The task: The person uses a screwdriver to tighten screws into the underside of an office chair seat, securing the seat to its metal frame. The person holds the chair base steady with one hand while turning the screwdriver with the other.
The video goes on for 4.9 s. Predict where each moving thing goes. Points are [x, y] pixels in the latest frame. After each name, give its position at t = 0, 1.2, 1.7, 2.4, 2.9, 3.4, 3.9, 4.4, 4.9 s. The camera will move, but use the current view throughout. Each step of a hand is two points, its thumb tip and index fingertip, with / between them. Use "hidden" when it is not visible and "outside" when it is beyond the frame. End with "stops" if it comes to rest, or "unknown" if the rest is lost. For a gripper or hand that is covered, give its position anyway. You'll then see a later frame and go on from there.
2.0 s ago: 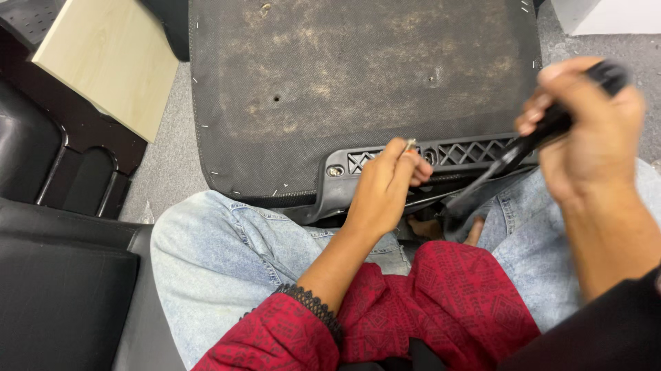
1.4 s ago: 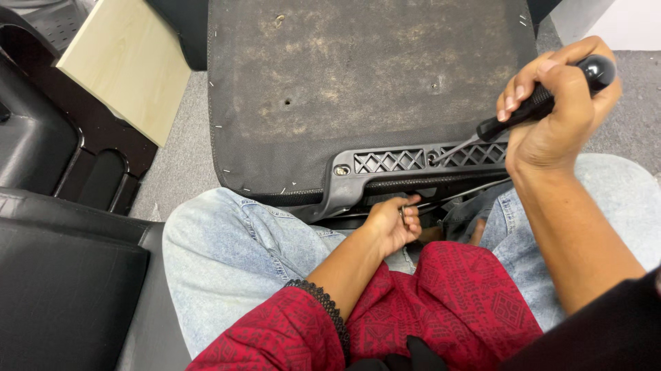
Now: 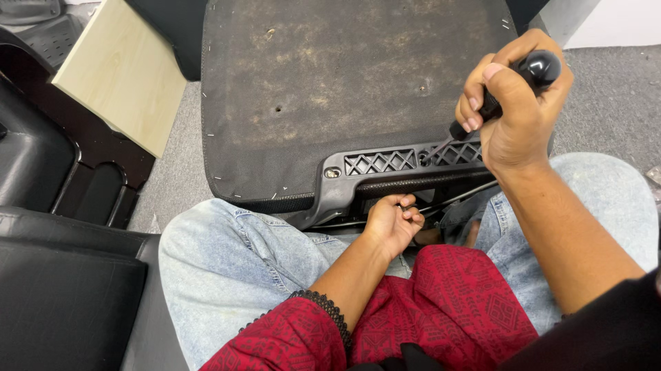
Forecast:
black-handled screwdriver: [485, 111] [554, 98] [635, 100] [621, 103] [497, 129] [470, 144] [481, 144] [487, 142] [483, 149]
office chair seat with armrest: [362, 88] [362, 88] [359, 74] [348, 72] [357, 73] [348, 75] [350, 74] stops
small metal screw: [401, 207] hidden hidden [345, 184] hidden hidden hidden hidden hidden
left hand: [404, 197]/[402, 200] [416, 194]/[412, 202] [401, 159]/[392, 183] [340, 154]/[351, 171] [389, 171]/[382, 186] [394, 173]/[386, 178] [397, 172]/[387, 178] [401, 172]/[389, 183] [400, 169]/[383, 183]
right hand: [494, 67]/[501, 89] [623, 35]/[603, 65] outside outside/[660, 73] [466, 182]/[479, 128] [443, 185]/[458, 135] [451, 184]/[468, 135] [457, 181]/[473, 133] [461, 182]/[474, 132]

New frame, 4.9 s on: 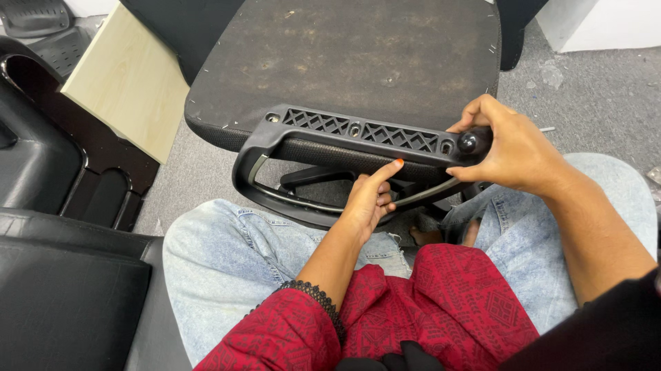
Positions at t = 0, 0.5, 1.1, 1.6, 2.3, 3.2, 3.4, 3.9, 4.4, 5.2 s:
black-handled screwdriver: [475, 141] [479, 142] [485, 129] [490, 134] [493, 134] [499, 136] [503, 125] [503, 119] [487, 116] [609, 31]
small metal screw: hidden hidden hidden [443, 124] hidden [454, 135] [455, 133] hidden hidden [462, 128]
left hand: [398, 163]/[382, 177] [398, 162]/[386, 175] [415, 169]/[433, 159] [450, 136]/[453, 112] [461, 142]/[456, 133] [407, 145]/[406, 173] [375, 123]/[395, 147] [397, 122]/[398, 142] [397, 127]/[385, 154] [411, 129]/[378, 158]
right hand: [455, 173]/[467, 126] [455, 172]/[472, 124] [456, 165]/[466, 134] [463, 170]/[473, 129] [467, 168]/[476, 129] [467, 162]/[479, 135] [465, 141]/[471, 128] [462, 132]/[472, 129] [457, 135]/[462, 130] outside

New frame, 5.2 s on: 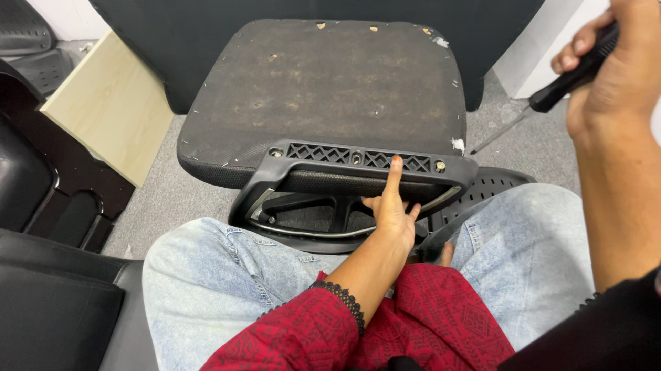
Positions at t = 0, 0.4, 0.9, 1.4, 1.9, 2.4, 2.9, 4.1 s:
black-handled screwdriver: [558, 90] [531, 93] [524, 97] [522, 98] [511, 102] [492, 94] [497, 88] [495, 84]
left hand: [398, 164]/[366, 191] [407, 163]/[373, 184] [409, 164]/[376, 186] [412, 165]/[376, 184] [412, 165]/[375, 185] [374, 156]/[358, 183] [405, 162]/[382, 182] [365, 162]/[366, 169]
right hand: [615, 10]/[602, 43] [564, 13]/[567, 38] [544, 22]/[553, 47] [547, 16]/[554, 42] [529, 24]/[538, 50] [512, 46]/[520, 13] [496, 72]/[539, 1] [480, 80]/[541, 12]

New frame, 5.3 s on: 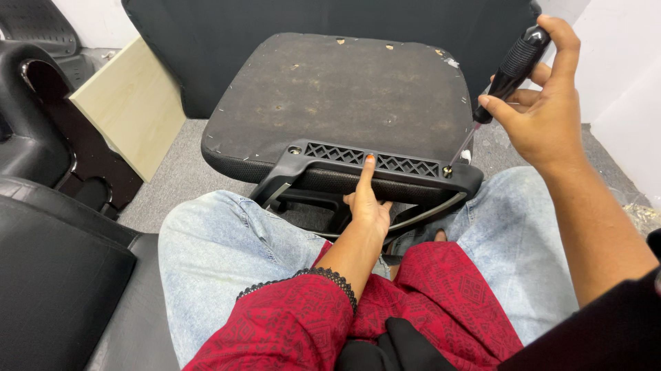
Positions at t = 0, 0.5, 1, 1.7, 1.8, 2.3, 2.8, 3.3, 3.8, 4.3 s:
black-handled screwdriver: [501, 90] [501, 88] [507, 86] [481, 92] [485, 93] [482, 97] [485, 96] [482, 95] [480, 96] [489, 97]
left hand: [373, 160]/[353, 183] [410, 166]/[380, 188] stops
right hand: [483, 99]/[544, 31] [490, 97]/[548, 21] [489, 97]/[551, 21] [470, 100]/[512, 22] [467, 101]/[512, 28] [467, 112]/[508, 29] [468, 104]/[509, 23] [464, 107]/[504, 26] [457, 109]/[500, 31] [458, 109]/[516, 33]

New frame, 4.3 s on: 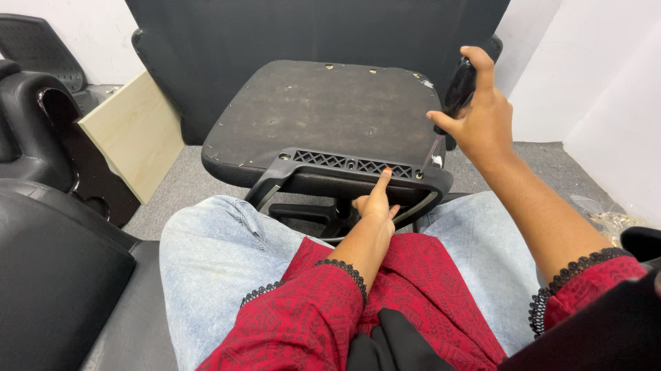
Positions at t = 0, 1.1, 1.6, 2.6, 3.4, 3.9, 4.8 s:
black-handled screwdriver: [452, 105] [439, 104] [445, 104] [437, 104] [431, 105] [435, 106] [436, 103]
right hand: [429, 117]/[467, 53] [421, 119]/[448, 53] [445, 114]/[462, 45] [433, 95]/[454, 50] [417, 112]/[439, 53] [420, 114]/[443, 54] [424, 108]/[444, 44]

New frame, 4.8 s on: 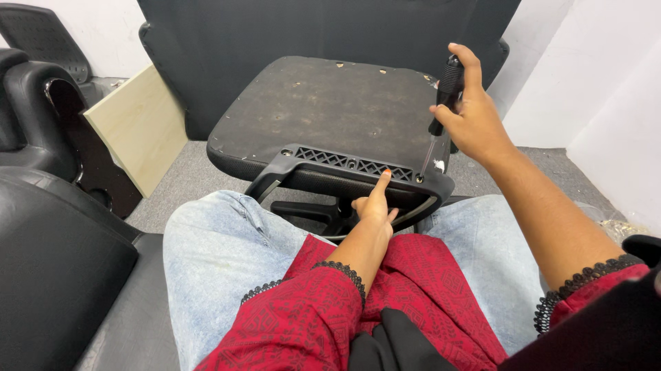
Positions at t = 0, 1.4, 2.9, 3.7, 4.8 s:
right hand: [433, 109]/[455, 45] [424, 103]/[451, 59] [435, 122]/[462, 58] [432, 113]/[459, 53] [436, 99]/[469, 60]

